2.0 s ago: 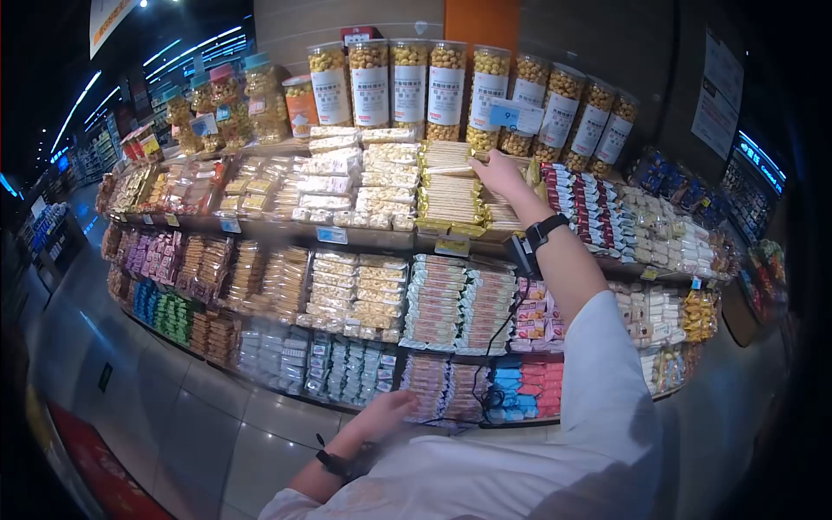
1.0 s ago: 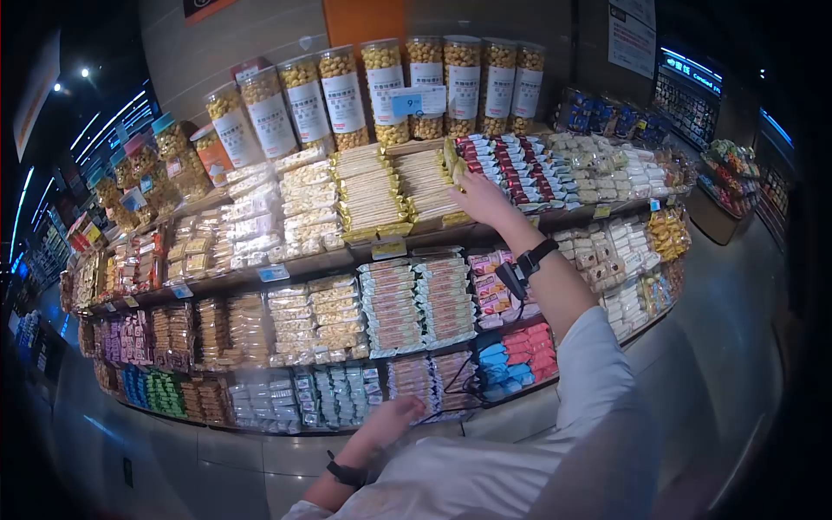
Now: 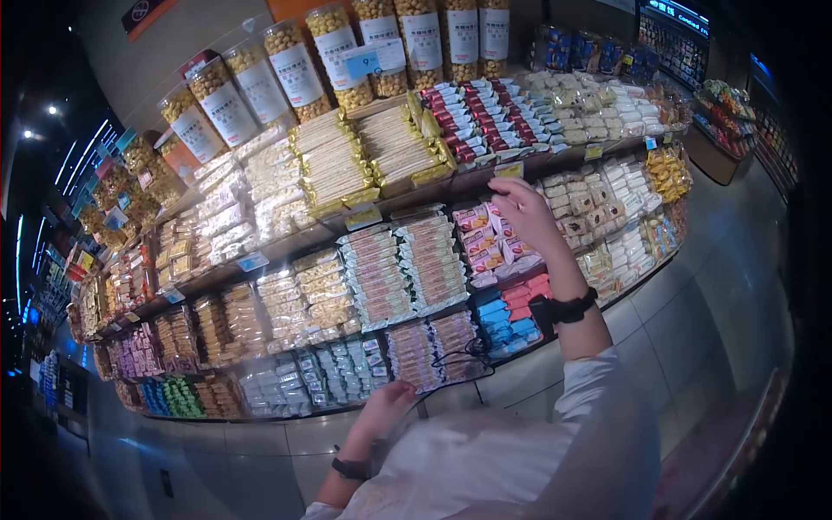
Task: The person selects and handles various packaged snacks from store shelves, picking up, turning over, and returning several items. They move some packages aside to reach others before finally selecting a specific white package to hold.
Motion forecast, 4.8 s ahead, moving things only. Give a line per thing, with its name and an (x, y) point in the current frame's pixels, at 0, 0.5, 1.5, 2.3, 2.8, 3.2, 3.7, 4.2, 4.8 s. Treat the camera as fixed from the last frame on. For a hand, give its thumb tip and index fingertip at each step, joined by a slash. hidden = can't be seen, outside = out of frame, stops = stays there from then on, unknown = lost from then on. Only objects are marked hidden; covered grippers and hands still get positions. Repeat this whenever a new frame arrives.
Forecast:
clear snack packet with green label: hidden hidden hidden hidden (604, 95) (604, 95) (604, 95) (614, 91) (697, 209)
left hand: (411, 393)/(413, 391) (447, 354)/(444, 342) (420, 431)/(422, 430) (425, 472)/(430, 472) (574, 333)/(564, 328) (642, 224)/(634, 205) (620, 111)/(615, 94) (615, 105)/(614, 86) (699, 209)/(696, 210)
right hand: (496, 198)/(493, 186) (551, 359)/(545, 362) (551, 409)/(548, 412) (574, 436)/(573, 440) (640, 421)/(634, 423) (658, 419)/(658, 416) (674, 365)/(672, 365) (679, 308)/(676, 314) (701, 206)/(692, 201)

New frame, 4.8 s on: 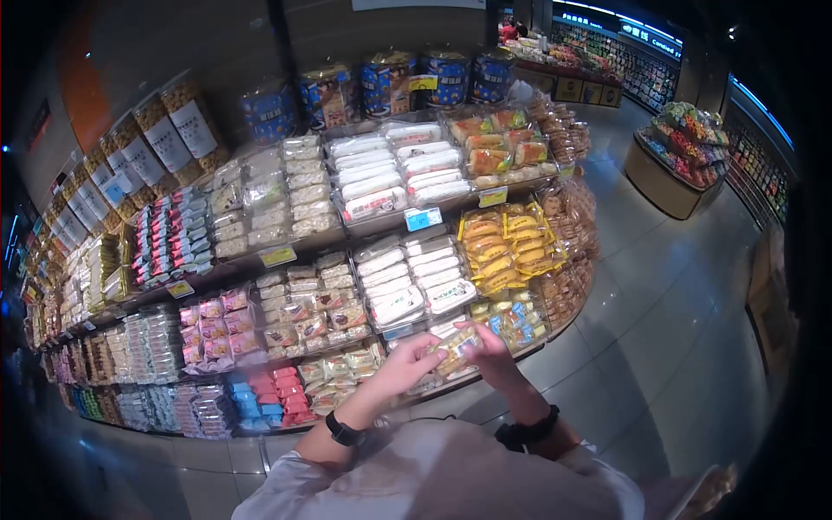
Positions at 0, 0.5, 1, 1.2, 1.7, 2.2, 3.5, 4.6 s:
clear snack packet with green label: (456, 347) (491, 368) (504, 404) (497, 432) outside outside (532, 504) outside
left hand: (445, 354)/(446, 351) (492, 380)/(485, 369) (503, 420)/(494, 402) (488, 446)/(479, 425) outside outside outside outside
right hand: (465, 344)/(457, 328) (506, 367)/(498, 354) (517, 409)/(508, 391) (511, 442)/(505, 422) outside/(459, 517) outside (547, 483)/(535, 483) (523, 498)/(521, 501)

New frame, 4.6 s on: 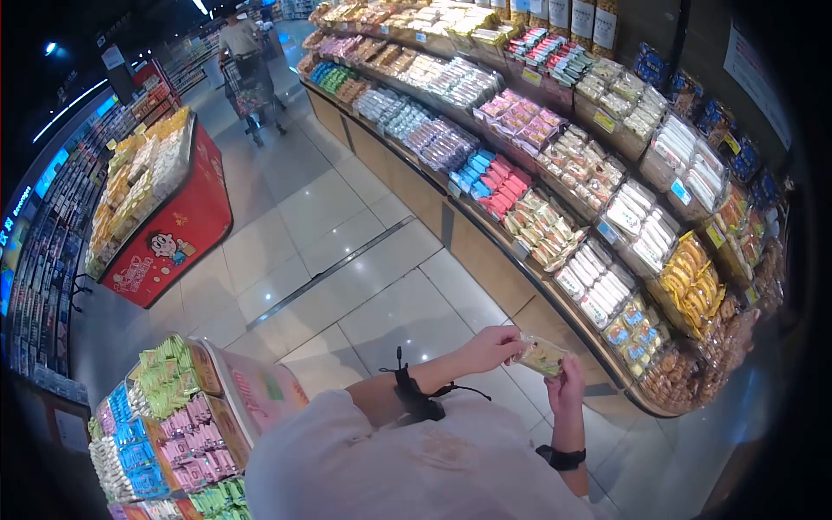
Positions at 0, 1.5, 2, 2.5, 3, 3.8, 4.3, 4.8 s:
clear snack packet with green label: (541, 356) (509, 256) (553, 205) (580, 204) (573, 188) (568, 168) (589, 108) (625, 72)
left hand: (525, 344)/(517, 354) (488, 247)/(484, 259) (539, 203)/(534, 220) (567, 194)/(558, 203) (562, 173)/(549, 178) (557, 160)/(560, 164) (573, 106)/(577, 105) (571, 83)/(575, 78)
right hand: (567, 356)/(562, 357) (530, 262)/(524, 276) (569, 210)/(569, 222) (591, 218)/(589, 227) (587, 203)/(583, 203) (567, 173)/(573, 167) (588, 114)/(596, 99) (627, 78)/(633, 68)

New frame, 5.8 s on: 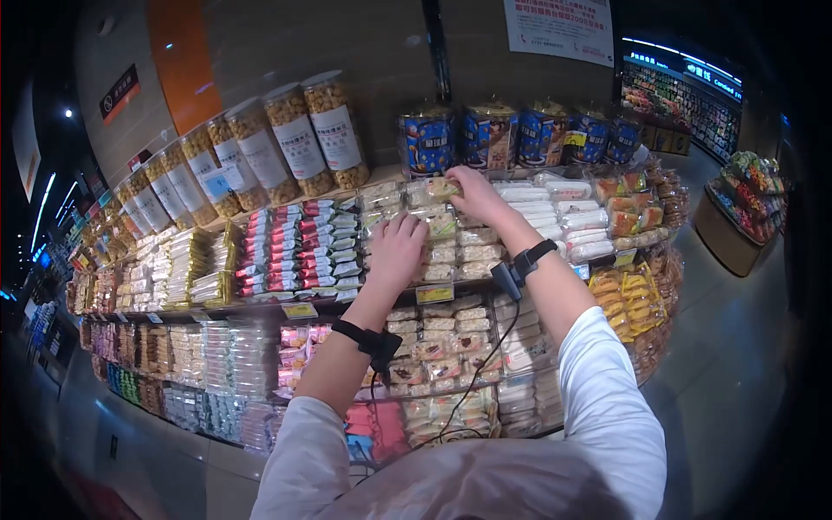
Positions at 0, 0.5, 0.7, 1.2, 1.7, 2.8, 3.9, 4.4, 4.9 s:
clear snack packet with green label: (441, 190) (434, 196) (435, 195) (438, 196) (438, 199) (427, 199) (469, 217) (470, 219) (479, 223)
clear snack packet with green label: (381, 222) (378, 222) (381, 221) (354, 210) (341, 218) (379, 220) (384, 225) stops
left hand: (418, 248)/(424, 226) (421, 243)/(416, 216) (397, 242)/(385, 211) (371, 224)/(356, 197) (346, 209)/(344, 201) (414, 240)/(396, 205) (444, 244)/(440, 214) (444, 244)/(439, 212) (430, 257)/(417, 221)
right hand: (453, 197)/(449, 176) (438, 213)/(441, 183) (431, 241)/(428, 192) (432, 231)/(432, 197) (431, 228)/(431, 189) (423, 230)/(418, 194) (477, 229)/(470, 208) (472, 238)/(468, 213) (484, 243)/(485, 215)

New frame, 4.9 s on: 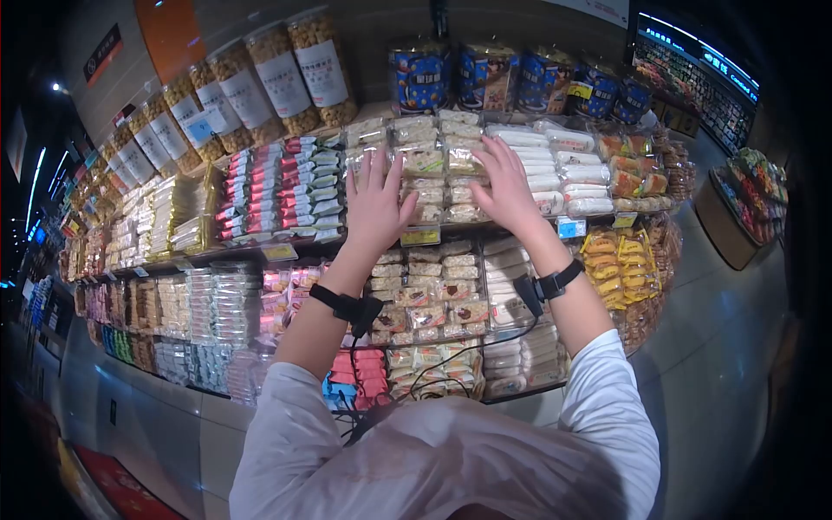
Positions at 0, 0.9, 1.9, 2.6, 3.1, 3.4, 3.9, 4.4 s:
clear snack packet with green label: (468, 160) (465, 158) (465, 158) (465, 158) (465, 158) (465, 158) (453, 148) (436, 128)
clear snack packet with green label: (364, 160) (364, 160) (364, 160) (364, 160) (364, 160) (364, 160) (364, 160) (358, 138)
left hand: (414, 196)/(401, 156) (422, 250)/(413, 210) (411, 256)/(395, 213) (405, 234)/(380, 198) (406, 216)/(372, 184) (412, 214)/(376, 184) (374, 180)/(363, 146) (355, 157)/(336, 130)
right hand: (474, 184)/(476, 154) (445, 242)/(437, 213) (462, 250)/(463, 214) (449, 243)/(450, 207) (434, 224)/(435, 188) (438, 193)/(443, 161) (431, 177)/(436, 138) (444, 146)/(457, 122)

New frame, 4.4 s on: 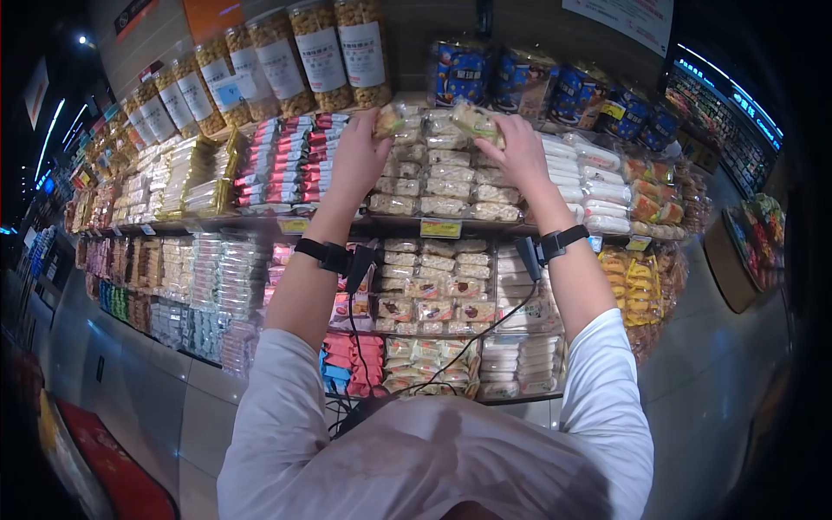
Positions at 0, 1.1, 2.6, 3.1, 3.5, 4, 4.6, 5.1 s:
clear snack packet with green label: (476, 123) (485, 150) (499, 160) (499, 160) (494, 158) (488, 157) (480, 155) (496, 168)
clear snack packet with green label: (395, 122) (399, 142) (404, 135) (363, 147) (395, 150) (402, 149) (394, 146) (394, 146)
clear snack packet with green label: (449, 140) (449, 140) (449, 140) (430, 172) (434, 173) (448, 152) stops
left hand: (390, 140)/(374, 110) (428, 170)/(416, 129) (392, 156)/(394, 114) (387, 154)/(355, 132) (399, 157)/(376, 139) (397, 166)/(397, 139) (437, 173)/(443, 145) (436, 159)/(439, 136)
right hand: (479, 143)/(494, 122) (461, 164)/(469, 132) (467, 211)/(468, 184) (445, 184)/(431, 153) (451, 182)/(443, 149) (453, 174)/(458, 142) (462, 167)/(468, 134) (498, 180)/(503, 159)

